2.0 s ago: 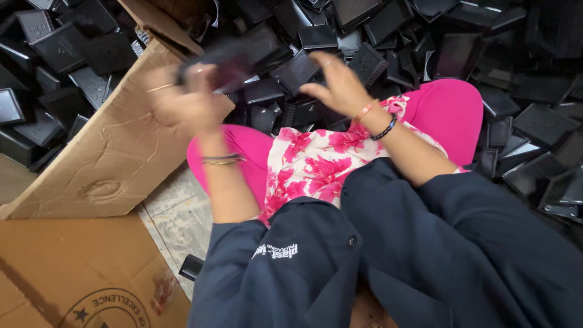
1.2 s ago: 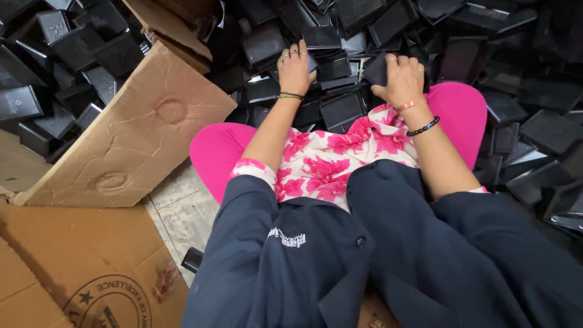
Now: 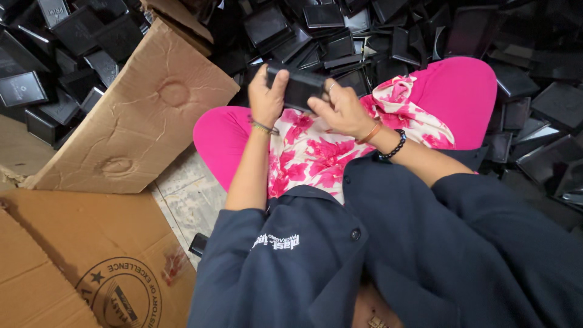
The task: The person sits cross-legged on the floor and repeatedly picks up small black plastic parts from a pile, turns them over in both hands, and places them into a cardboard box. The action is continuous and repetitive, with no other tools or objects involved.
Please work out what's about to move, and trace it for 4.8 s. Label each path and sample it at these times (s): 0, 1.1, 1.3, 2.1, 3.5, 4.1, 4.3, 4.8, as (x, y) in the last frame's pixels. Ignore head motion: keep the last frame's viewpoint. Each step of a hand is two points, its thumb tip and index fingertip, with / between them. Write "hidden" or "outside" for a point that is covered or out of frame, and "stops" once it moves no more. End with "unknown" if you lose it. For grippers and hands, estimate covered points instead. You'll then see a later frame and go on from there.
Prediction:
black ribbed plastic case half: hidden (403, 38) (405, 35) (390, 56) (316, 87) hidden hidden hidden
black plastic case half: hidden hidden hidden outside (304, 83) hidden hidden hidden
left hand: (286, 70)/(283, 73) (345, 53)/(334, 43) (348, 71)/(330, 54) (344, 38)/(317, 4) (297, 69)/(295, 69) (212, 31)/(196, 20) (274, 30)/outside (272, 38)/(252, 14)
right hand: (313, 102)/(315, 91) (423, 40)/(425, 27) (414, 53)/(417, 40) (387, 82)/(399, 55) (320, 100)/(329, 88) (331, 80)/(333, 53) (351, 78)/(359, 55) (368, 74)/(382, 48)

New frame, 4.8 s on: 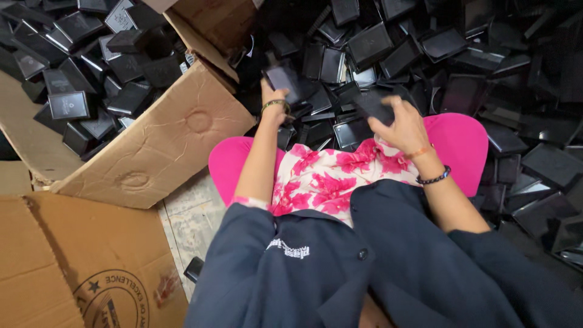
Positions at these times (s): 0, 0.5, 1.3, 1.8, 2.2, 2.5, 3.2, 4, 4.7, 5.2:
black plastic case half: (286, 83) (299, 119) (303, 125) (305, 129) (316, 122) (258, 95) hidden hidden hidden hidden
black ribbed plastic case half: (374, 106) (326, 96) (326, 105) (314, 122) (323, 113) (261, 88) hidden hidden hidden hidden
black plastic case half: hidden hidden hidden hidden hidden hidden hidden (300, 79) (306, 95) (310, 95)
black plastic case half: hidden hidden hidden hidden hidden hidden hidden (368, 81) (325, 99) (320, 99)
left hand: (289, 85)/(274, 65) (272, 92)/(295, 78) (278, 94)/(308, 87) (283, 101)/(303, 96) (299, 110)/(303, 100) (246, 107)/(228, 106) (304, 72)/(293, 58) (292, 57)/(292, 56) (291, 82)/(297, 63) (288, 81)/(307, 68)
right hand: (372, 123)/(385, 102) (329, 110)/(334, 92) (325, 122)/(331, 101) (317, 140)/(320, 119) (332, 133)/(336, 123) (327, 133)/(330, 116) (371, 65)/(352, 31) (367, 108)/(369, 75) (320, 114)/(329, 81) (315, 121)/(320, 89)

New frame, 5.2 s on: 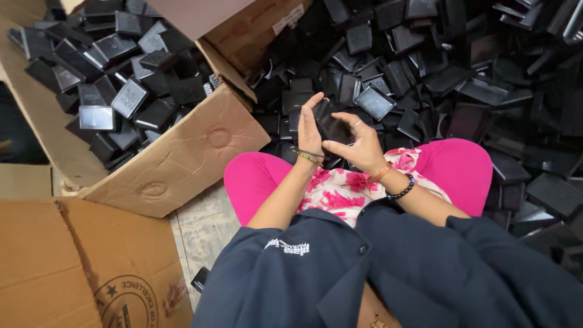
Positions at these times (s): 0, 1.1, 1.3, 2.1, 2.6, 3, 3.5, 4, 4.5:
black plastic case half: (324, 120) (322, 131) (307, 131) hidden hidden hidden hidden hidden hidden
black plastic case half: (333, 125) (325, 129) (309, 128) hidden hidden hidden hidden hidden hidden
black plastic case half: hidden hidden hidden hidden (357, 37) (349, 87) (312, 109) hidden hidden
black plastic case half: hidden hidden hidden hidden (386, 20) (372, 56) (397, 69) hidden hidden
left hand: (304, 107)/(322, 95) (321, 124)/(321, 119) (304, 129)/(298, 123) (357, 15)/outside (369, 53)/(359, 13) (356, 102)/(349, 70) (309, 87)/(304, 74) (323, 114)/(304, 98) (355, 131)/(349, 121)
right hand: (328, 144)/(334, 116) (336, 136)/(336, 127) (323, 139)/(325, 126) outside (386, 26)/(403, 2) (377, 68)/(387, 48) (407, 79)/(410, 73) (383, 118)/(388, 91) (389, 120)/(394, 92)

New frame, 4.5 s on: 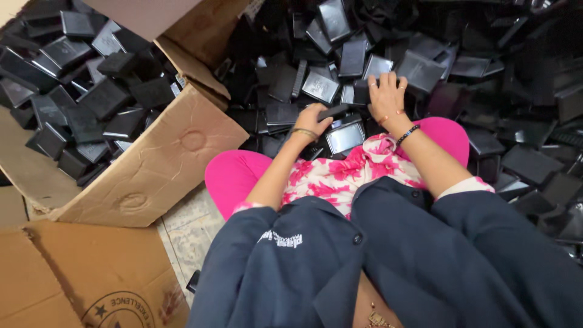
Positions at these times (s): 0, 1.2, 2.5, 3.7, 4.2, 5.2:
black plastic case half: (333, 112) (312, 121) (308, 130) hidden hidden hidden
black ribbed plastic case half: (363, 92) (320, 110) (314, 129) hidden hidden hidden
black plastic case half: hidden hidden (281, 83) (286, 80) (296, 108) (301, 123)
black plastic case half: hidden hidden hidden (343, 93) (317, 107) (306, 123)
left hand: (335, 117)/(328, 107) (293, 97)/(308, 91) (304, 111)/(298, 106) (288, 82)/(272, 63) (294, 94)/(302, 91) (285, 105)/(297, 106)
right hand: (367, 102)/(369, 73) (322, 117)/(322, 101) (314, 144)/(316, 126) (338, 105)/(347, 81) (311, 118)/(320, 92) (306, 140)/(311, 114)

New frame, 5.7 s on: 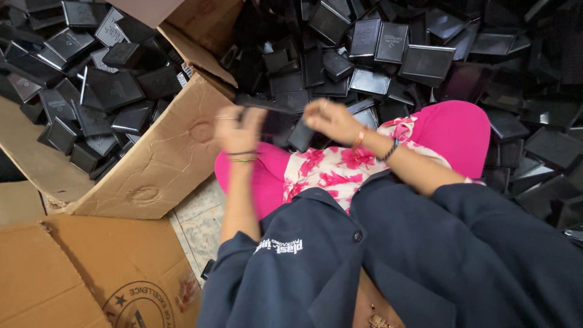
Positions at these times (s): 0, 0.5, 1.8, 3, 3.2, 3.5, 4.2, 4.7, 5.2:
black plastic case half: (271, 121) (123, 89) hidden hidden hidden hidden hidden hidden hidden
black plastic case half: (273, 118) (124, 88) hidden hidden hidden hidden hidden hidden hidden
black plastic case half: hidden (291, 100) (314, 84) (323, 92) (327, 98) (321, 105) (201, 89) (132, 95) hidden
black ribbed plastic case half: hidden (333, 65) (358, 81) (330, 89) (334, 94) (327, 103) (205, 87) (134, 93) hidden
left hand: (252, 110)/(237, 114) (259, 83)/(249, 71) (298, 82)/(301, 69) (312, 77)/(320, 66) (315, 78)/(323, 69) (305, 78)/(326, 84) (201, 97)/(186, 106) (288, 72)/(272, 59) (331, 66)/(295, 54)
right hand: (311, 117)/(310, 107) (321, 83)/(331, 59) (352, 101)/(364, 73) (333, 108)/(341, 85) (333, 115)/(340, 92) (327, 125)/(337, 92) (328, 123)/(333, 100) (354, 49)/(388, 23) (366, 76)/(377, 48)

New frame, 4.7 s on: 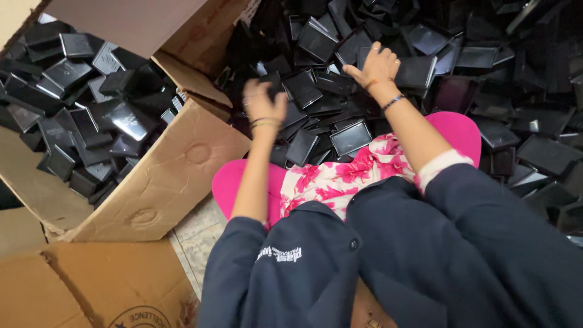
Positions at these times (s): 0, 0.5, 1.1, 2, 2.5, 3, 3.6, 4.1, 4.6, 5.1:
black plastic case half: hidden hidden (329, 87) (336, 90) (335, 99) (324, 111) (170, 100) hidden hidden hidden
black ribbed plastic case half: hidden (372, 78) (365, 87) (348, 94) (343, 101) (329, 109) (166, 98) hidden hidden hidden
black plastic case half: hidden hidden hidden hidden hidden hidden hidden hidden (347, 85) (310, 109)
black plastic case half: hidden hidden hidden hidden hidden hidden hidden hidden (391, 90) (378, 94)
left hand: (281, 91)/(264, 80) (324, 83)/(287, 72) (338, 97)/(337, 85) (324, 65)/(327, 55) (320, 85)/(329, 73) (323, 106)/(313, 96) (187, 98)/(163, 96) (311, 90)/(306, 70) (355, 94)/(348, 67) (299, 102)/(309, 81)
right hand: (345, 66)/(376, 40) (358, 91)/(367, 64) (353, 104)/(359, 78) (342, 110)/(352, 85) (338, 121)/(343, 96) (328, 128)/(337, 101) (349, 115)/(356, 98) (394, 55)/(404, 36) (386, 109)/(394, 82) (371, 106)/(382, 81)

